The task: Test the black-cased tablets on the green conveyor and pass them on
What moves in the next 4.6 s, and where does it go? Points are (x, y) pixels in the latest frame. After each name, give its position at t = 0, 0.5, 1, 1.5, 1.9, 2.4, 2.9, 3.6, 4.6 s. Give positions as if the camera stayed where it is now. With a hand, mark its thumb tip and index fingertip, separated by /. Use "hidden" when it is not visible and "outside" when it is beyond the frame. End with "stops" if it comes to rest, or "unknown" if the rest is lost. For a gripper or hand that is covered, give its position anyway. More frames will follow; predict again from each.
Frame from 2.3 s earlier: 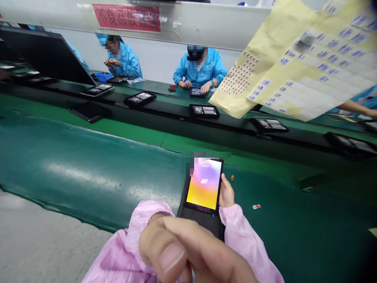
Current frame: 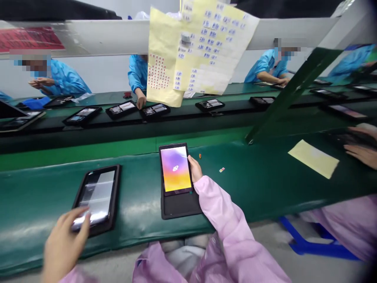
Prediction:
black tablet with colourful screen: (176, 168) (181, 176) (178, 183) (177, 190) (175, 191) (171, 193) (173, 188) (176, 169) (177, 173)
small orange test card: (200, 156) (200, 153) (200, 150) (183, 162) (171, 169) (168, 169) (168, 164) (168, 143) (169, 146)
right hand: (188, 155)/(182, 156) (202, 150)/(201, 148) (199, 143)/(199, 143) (186, 162)/(188, 161) (171, 171)/(173, 171) (170, 173)/(171, 176) (174, 164)/(173, 155) (186, 182)/(177, 175) (195, 163)/(185, 158)

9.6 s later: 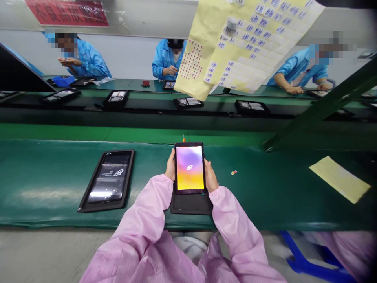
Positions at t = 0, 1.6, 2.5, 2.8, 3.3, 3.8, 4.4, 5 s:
black tablet with colourful screen: (190, 167) (174, 156) (175, 156) (174, 156) (175, 155) (184, 160) (191, 167) (191, 169)
small orange test card: (184, 140) (153, 145) (153, 143) (151, 143) (151, 143) (166, 137) (184, 141) (185, 141)
left hand: (175, 149)/(189, 153) (151, 162)/(166, 149) (152, 159)/(161, 145) (151, 160)/(158, 148) (151, 159)/(159, 147) (160, 151)/(173, 145) (174, 151)/(187, 151) (174, 150)/(189, 151)
right hand: (209, 161)/(199, 155) (167, 177)/(169, 161) (178, 166)/(185, 152) (165, 177)/(177, 159) (165, 182)/(172, 166) (216, 186)/(213, 174) (182, 178)/(185, 162) (182, 194)/(185, 177)

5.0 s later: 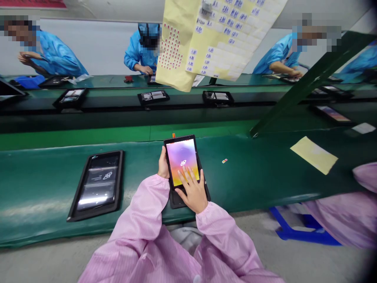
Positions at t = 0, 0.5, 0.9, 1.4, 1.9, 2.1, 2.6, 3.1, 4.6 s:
black tablet with colourful screen: (183, 163) (183, 163) (184, 163) (186, 163) (190, 166) (190, 168) (191, 170) (192, 171) (186, 163)
small orange test card: (174, 135) (175, 135) (175, 136) (176, 136) (181, 142) (181, 144) (183, 148) hidden hidden
left hand: (164, 146)/(179, 145) (164, 146)/(180, 146) (164, 146)/(181, 146) (166, 146)/(182, 145) (168, 150)/(177, 152) (168, 153)/(170, 167) (169, 157)/(168, 173) (168, 159)/(167, 172) (166, 145)/(174, 153)
right hand: (176, 188)/(178, 171) (177, 190)/(178, 173) (178, 191)/(179, 174) (194, 157)/(189, 151) (180, 141)/(183, 143) (180, 144)/(183, 146) (182, 151)/(185, 148) (182, 148)/(184, 151) (210, 161)/(213, 162)

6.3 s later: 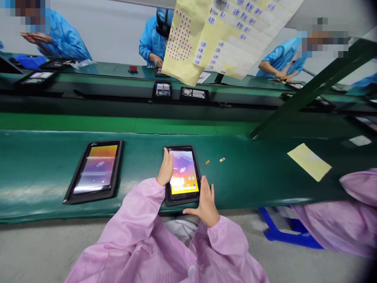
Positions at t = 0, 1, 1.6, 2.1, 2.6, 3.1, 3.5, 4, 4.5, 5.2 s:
black tablet with colourful screen: (183, 172) (229, 117) stops
black tablet with glossy screen film: (97, 169) (115, 168) (178, 168) (174, 171) (161, 187) (170, 200) (174, 174) (174, 174) (176, 175) (176, 169)
black tablet tray: (183, 177) (229, 119) stops
black tablet tray: (96, 173) (115, 172) (178, 172) (174, 176) (161, 190) (170, 203) (174, 176) (176, 182) stops
left hand: (174, 155)/(169, 146) (94, 163)/(100, 167) (159, 150)/(159, 152) (167, 155)/(161, 149) (137, 197)/(137, 218) (138, 180)/(125, 180) (168, 156)/(162, 148) (170, 147)/(168, 150) (168, 136)/(172, 146) (172, 146)/(178, 149)
right hand: (183, 207)/(204, 178) (172, 151)/(175, 144) (194, 172)/(193, 166) (188, 179)/(186, 177) (178, 164)/(186, 155) (187, 179)/(185, 173) (191, 178)/(196, 168) (208, 161)/(209, 160) (215, 163)/(215, 165) (214, 152)/(213, 147)

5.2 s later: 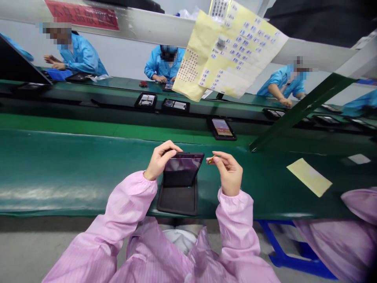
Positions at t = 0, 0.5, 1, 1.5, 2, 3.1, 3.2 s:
black tablet with glossy screen film: (181, 170) (182, 172) (178, 163) (178, 162) (179, 162) (176, 164) (176, 165)
small orange test card: (210, 161) (205, 154) hidden hidden hidden (179, 142) (180, 146)
left hand: (178, 150)/(183, 153) (184, 154)/(183, 154) (171, 130)/(170, 132) (170, 130)/(170, 131) (172, 129)/(172, 131) (173, 138)/(174, 139) (174, 144)/(175, 144)
right hand: (214, 158)/(214, 154) (210, 156)/(210, 155) (184, 195)/(183, 194) (184, 194)/(182, 193) (184, 194)/(182, 193) (183, 139)/(181, 142) (183, 144)/(181, 146)

